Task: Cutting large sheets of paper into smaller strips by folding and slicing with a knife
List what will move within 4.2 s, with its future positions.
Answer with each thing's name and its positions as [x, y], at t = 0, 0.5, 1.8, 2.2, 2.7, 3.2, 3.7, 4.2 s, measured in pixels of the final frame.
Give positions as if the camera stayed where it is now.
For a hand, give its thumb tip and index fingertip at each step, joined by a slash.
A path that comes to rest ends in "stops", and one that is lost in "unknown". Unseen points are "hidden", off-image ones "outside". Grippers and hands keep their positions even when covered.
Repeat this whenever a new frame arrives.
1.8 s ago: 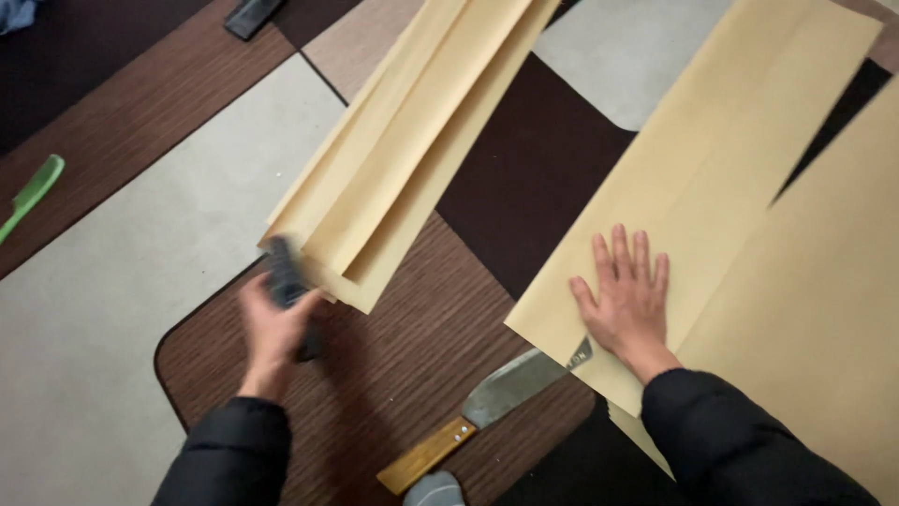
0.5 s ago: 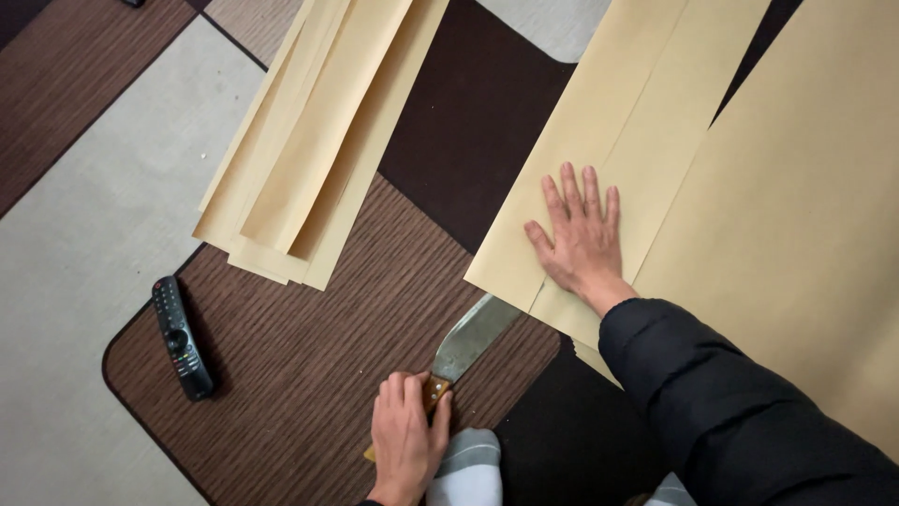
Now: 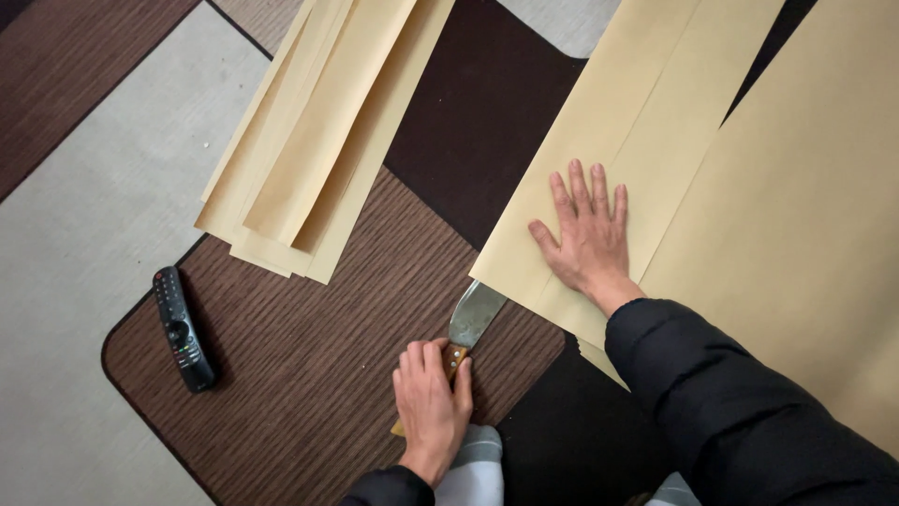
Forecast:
knife with wooden handle: [462, 339] [454, 339] [454, 334] [448, 351] [448, 338] [449, 327] [458, 284] [474, 246]
left hand: [466, 363]/[448, 345] [460, 362]/[440, 344] [458, 357]/[439, 337] [452, 372]/[432, 354] [452, 361]/[431, 342] [450, 351]/[430, 332] [456, 308]/[438, 291] [473, 275]/[453, 256]
right hand: [535, 224]/[558, 174] [535, 226]/[559, 175] [536, 229]/[560, 178] [528, 245]/[552, 189] [527, 249]/[551, 193] [525, 255]/[552, 196] stops

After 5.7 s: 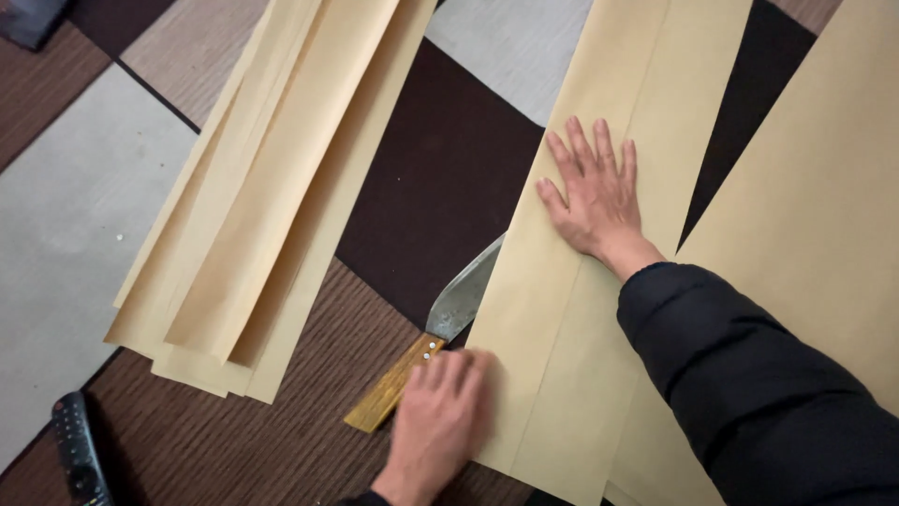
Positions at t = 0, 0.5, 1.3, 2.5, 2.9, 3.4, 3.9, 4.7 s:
knife with wooden handle: [444, 326] [447, 346] [459, 303] [476, 248] [490, 213] [504, 166] [522, 119] [548, 45]
left hand: [475, 394]/[477, 350] [437, 390]/[418, 357] [449, 344]/[430, 313] [468, 291]/[448, 264] [479, 257]/[459, 229] [497, 213]/[476, 190] [511, 169]/[491, 147] [535, 101]/[515, 83]
right hand: [544, 183]/[556, 134] [544, 187]/[564, 136] [543, 184]/[565, 132] [537, 190]/[565, 130] [537, 188]/[568, 128] [532, 189]/[564, 131] [533, 185]/[566, 128] [534, 183]/[568, 118]

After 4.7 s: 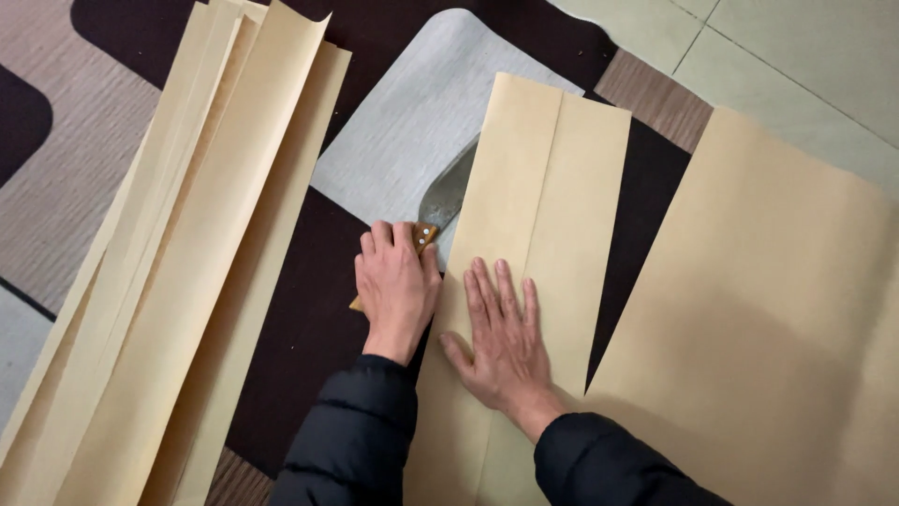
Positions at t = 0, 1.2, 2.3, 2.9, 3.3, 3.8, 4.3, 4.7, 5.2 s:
knife with wooden handle: [435, 215] [449, 149] outside stops
narrow tan paper strip: hidden [470, 319] [470, 319] [472, 326] [454, 366] [440, 376] [179, 396] [137, 440] outside
left hand: [436, 251]/[414, 235] [449, 188]/[426, 178] [374, 500]/[324, 446] outside outside outside outside outside outside/[123, 477]
right hand: [445, 338]/[470, 271] [445, 336]/[469, 266] [473, 407]/[472, 338] [473, 454]/[493, 421] [467, 428]/[499, 437] [478, 321]/[485, 269] [254, 313]/[293, 247] [242, 414]/[278, 332] [440, 442]/[434, 398]

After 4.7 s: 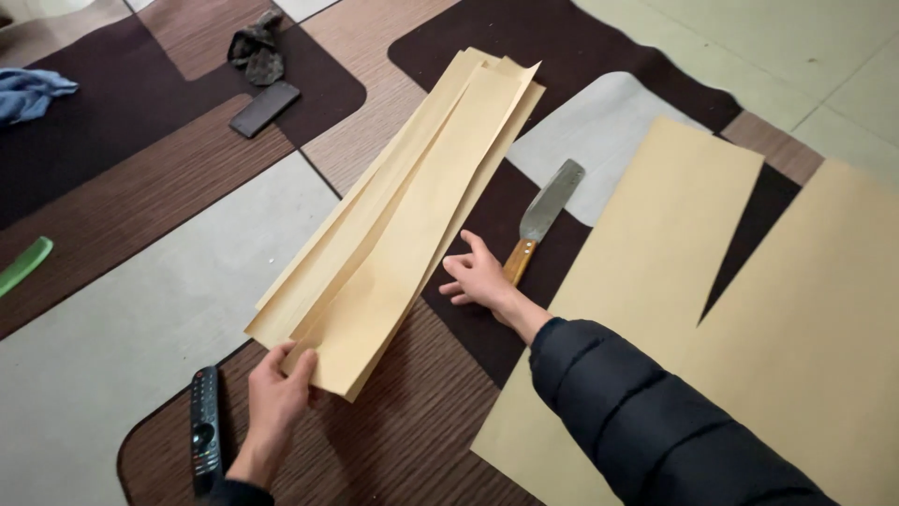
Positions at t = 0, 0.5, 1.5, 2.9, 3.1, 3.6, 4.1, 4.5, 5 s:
folded tan paper sheet: [632, 295] [632, 295] [585, 280] [581, 323] [578, 329] [576, 334] [573, 339] stops
narrow tan paper strip: [428, 218] [426, 273] stops
left hand: [312, 356]/[312, 348] [385, 320]/[369, 286] [473, 362]/[472, 328] [524, 451]/[539, 399] [519, 453]/[539, 400] [511, 463]/[533, 407] stops
right hand: [448, 260]/[468, 234] [558, 338]/[555, 316] [577, 416]/[579, 356] [584, 381]/[588, 393] [584, 385]/[591, 398] [587, 387]/[597, 402] stops

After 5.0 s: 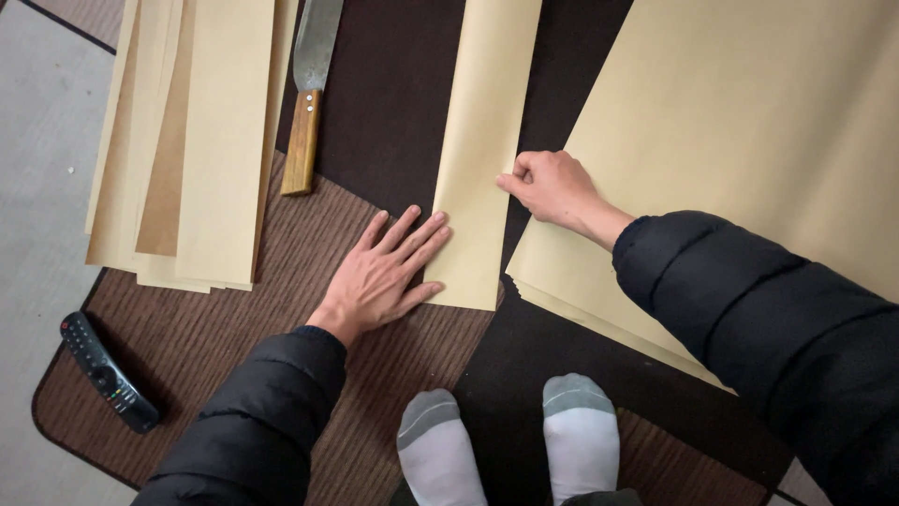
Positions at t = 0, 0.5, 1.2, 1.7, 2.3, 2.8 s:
folded tan paper sheet: [483, 136] [483, 138] [484, 141] [482, 142] [487, 107] [486, 106]
left hand: [440, 288]/[447, 227] [440, 288]/[447, 228] [440, 289]/[447, 229] [438, 289]/[446, 231] [432, 301]/[436, 245] [433, 299]/[438, 239]
right hand: [506, 184]/[523, 193] [506, 183]/[522, 195] [506, 184]/[521, 195] [504, 186]/[520, 197] [446, 261]/[426, 235] [451, 233]/[426, 202]

